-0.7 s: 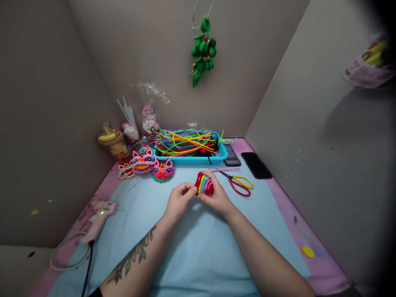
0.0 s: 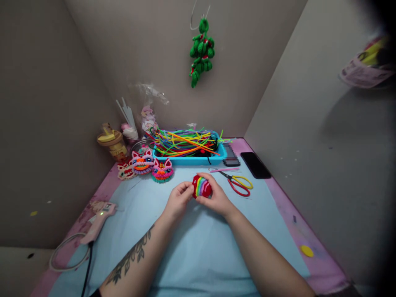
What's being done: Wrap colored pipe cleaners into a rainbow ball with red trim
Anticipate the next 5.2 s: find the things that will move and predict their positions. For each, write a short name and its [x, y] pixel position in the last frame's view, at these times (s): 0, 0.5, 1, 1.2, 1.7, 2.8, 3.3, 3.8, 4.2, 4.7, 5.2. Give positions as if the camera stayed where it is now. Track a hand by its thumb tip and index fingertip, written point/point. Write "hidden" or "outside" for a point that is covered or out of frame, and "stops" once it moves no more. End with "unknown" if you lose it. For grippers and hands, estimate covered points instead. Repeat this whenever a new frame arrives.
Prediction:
rainbow pipe cleaner ball with red trim: [202, 186] [202, 186] [203, 186] [204, 185] [200, 187] [196, 198] [196, 198] [198, 198] [197, 197] stops
left hand: [195, 186]/[195, 189] [196, 186]/[194, 190] [195, 186]/[195, 185] [195, 186]/[194, 183] [195, 186]/[195, 191] [196, 189]/[193, 196] [195, 191]/[193, 197] [198, 192]/[195, 198] [197, 189]/[194, 194] [194, 187]/[192, 191] [193, 187]/[191, 191]
right hand: [196, 198]/[198, 175] [195, 198]/[197, 175] [197, 196]/[199, 174] [198, 194]/[201, 173] [206, 186]/[205, 176] [202, 192]/[199, 191] [200, 192]/[201, 187] [200, 192]/[202, 187] [199, 192]/[196, 190] [201, 190]/[198, 187] [203, 186]/[201, 183]

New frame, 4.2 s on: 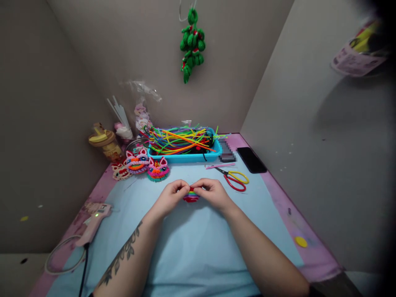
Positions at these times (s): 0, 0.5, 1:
right hand: [193, 189]/[190, 188] [195, 187]/[193, 185] [197, 184]/[195, 181]

